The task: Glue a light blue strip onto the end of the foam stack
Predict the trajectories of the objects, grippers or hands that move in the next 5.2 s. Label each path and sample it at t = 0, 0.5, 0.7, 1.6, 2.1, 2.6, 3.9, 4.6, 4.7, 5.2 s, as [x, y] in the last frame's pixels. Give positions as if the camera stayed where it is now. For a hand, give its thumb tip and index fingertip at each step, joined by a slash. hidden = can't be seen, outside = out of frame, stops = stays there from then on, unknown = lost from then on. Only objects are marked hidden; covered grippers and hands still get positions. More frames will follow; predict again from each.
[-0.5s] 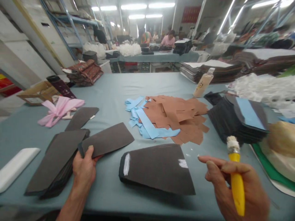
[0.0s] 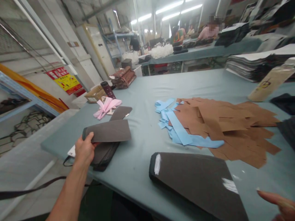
light blue fabric strip: [177, 127] [177, 127] [177, 127] [178, 119] [179, 120] [176, 114] [148, 141] [149, 166] [150, 171] [154, 205]
left hand: [93, 128]/[93, 127] [133, 129]/[132, 128] [164, 124]/[163, 123] [183, 136]/[183, 131] [183, 131]/[183, 134] [170, 110]/[170, 110] [136, 131]/[138, 129] [137, 145]/[138, 147] [137, 148]/[138, 150] [144, 173]/[147, 175]

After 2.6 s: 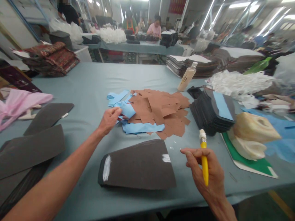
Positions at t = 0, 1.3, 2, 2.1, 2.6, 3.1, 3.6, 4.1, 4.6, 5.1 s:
yellow-handled glue brush: [204, 157] [185, 197] outside outside outside outside hidden outside outside hidden
light blue fabric strip: [126, 110] [56, 164] [60, 203] [59, 213] hidden outside hidden outside outside outside
left hand: [120, 105]/[121, 106] [48, 148]/[45, 146] [54, 169]/[41, 178] [52, 174]/[38, 185] [52, 217]/outside outside outside outside outside outside
right hand: [186, 151]/[194, 157] [161, 197]/[178, 187] outside outside outside outside outside outside outside unknown

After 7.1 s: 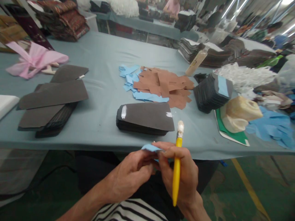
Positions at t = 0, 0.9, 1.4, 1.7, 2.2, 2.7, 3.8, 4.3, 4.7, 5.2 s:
yellow-handled glue brush: [177, 163] [154, 125] [142, 123] [142, 127] [143, 129] [145, 122] [138, 99] [136, 101] stops
light blue fabric strip: [151, 149] [134, 131] [124, 131] [126, 137] [128, 139] [127, 132] [131, 112] stops
left hand: [159, 169]/[167, 168] [130, 128]/[130, 138] [126, 129]/[127, 133] [127, 130]/[128, 135] [119, 133]/[121, 138] [112, 129]/[124, 136] [131, 129]/[135, 122] stops
right hand: [161, 151]/[163, 157] [141, 124]/[144, 126] [131, 126]/[131, 126] [131, 129]/[132, 130] [133, 132]/[132, 132] [132, 125]/[135, 126] [127, 107]/[133, 104] [127, 109]/[131, 106] stops

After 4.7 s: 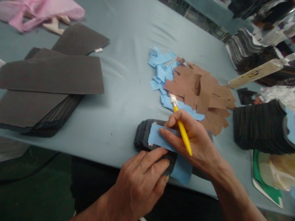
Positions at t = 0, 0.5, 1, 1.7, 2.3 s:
left hand: [163, 170]/[171, 163] [164, 169]/[172, 163] [164, 169]/[171, 163] [157, 163]/[165, 160] [152, 133]/[156, 127]

